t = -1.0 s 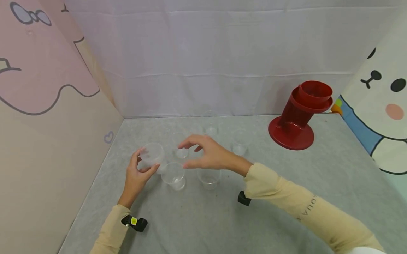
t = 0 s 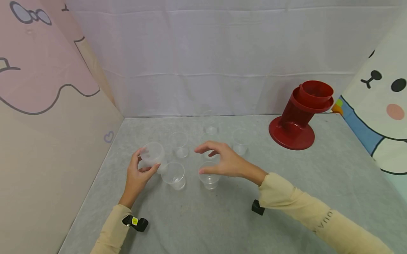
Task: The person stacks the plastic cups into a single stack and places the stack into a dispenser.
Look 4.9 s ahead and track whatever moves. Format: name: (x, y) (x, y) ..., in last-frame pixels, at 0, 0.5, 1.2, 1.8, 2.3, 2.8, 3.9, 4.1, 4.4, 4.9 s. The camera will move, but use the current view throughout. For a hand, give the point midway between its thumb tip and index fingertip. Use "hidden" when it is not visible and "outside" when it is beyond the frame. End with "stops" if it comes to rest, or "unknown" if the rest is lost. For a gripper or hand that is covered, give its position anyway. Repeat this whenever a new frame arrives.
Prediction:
clear plastic cup: (209, 177) (209, 177) (209, 177) (210, 174) (210, 174) (210, 171) (206, 165) (204, 164) (202, 162) (197, 159)
right hand: (196, 162) (201, 166) (208, 172) (207, 174) (207, 173) (207, 169) (202, 164) (200, 163) (198, 162) (194, 158)

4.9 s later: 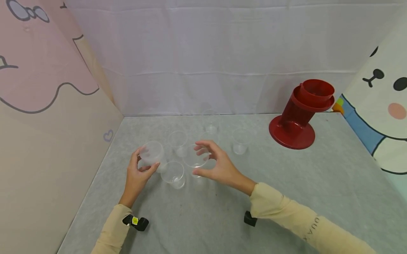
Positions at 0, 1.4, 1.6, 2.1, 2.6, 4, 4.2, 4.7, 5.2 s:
clear plastic cup: (196, 159) (182, 148) (178, 146) (170, 143) (161, 141) (148, 142) (147, 143) (150, 148) (151, 151)
right hand: (193, 157) (176, 143) (172, 141) (165, 138) (156, 135) (142, 140) (143, 141) (148, 145) (152, 149)

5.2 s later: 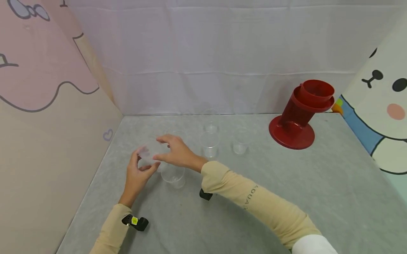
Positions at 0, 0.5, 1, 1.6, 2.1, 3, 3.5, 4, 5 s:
clear plastic cup: (174, 175) (174, 175) (174, 175) (174, 175) (174, 175) (174, 173) (175, 172) (175, 169) (174, 159)
right hand: (153, 148) (155, 149) (161, 149) (166, 160) (170, 167) (173, 172) (173, 171) (174, 167) (172, 157)

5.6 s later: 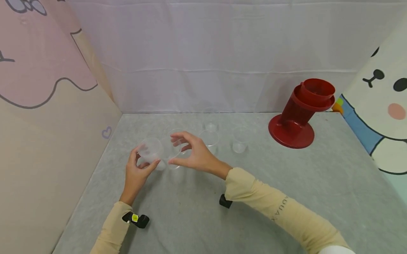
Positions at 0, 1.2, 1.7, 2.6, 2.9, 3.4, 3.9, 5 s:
clear plastic cup: (171, 152) (159, 142) (152, 137) (146, 139) (146, 141) (148, 144) (150, 149) hidden
right hand: (168, 149) (158, 135) (151, 129) (143, 135) (144, 138) (146, 139) (147, 144) (157, 145)

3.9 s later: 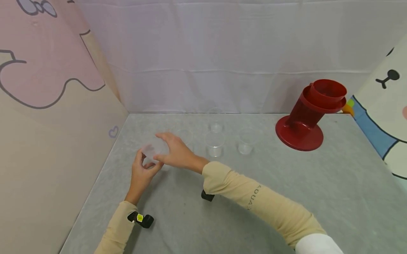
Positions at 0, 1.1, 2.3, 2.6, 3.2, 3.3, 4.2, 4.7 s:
right hand: (153, 145) (163, 146) (176, 136) (180, 138) (183, 139) (183, 139) (182, 139) (182, 135)

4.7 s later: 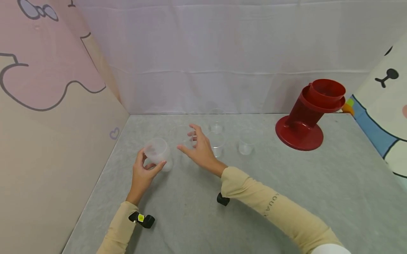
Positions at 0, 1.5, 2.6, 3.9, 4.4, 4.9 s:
clear plastic cup: (184, 139) (170, 127) (154, 136) (156, 149) (157, 150) hidden
right hand: (182, 135) (168, 120) (147, 131) (155, 145) (156, 146) (160, 144)

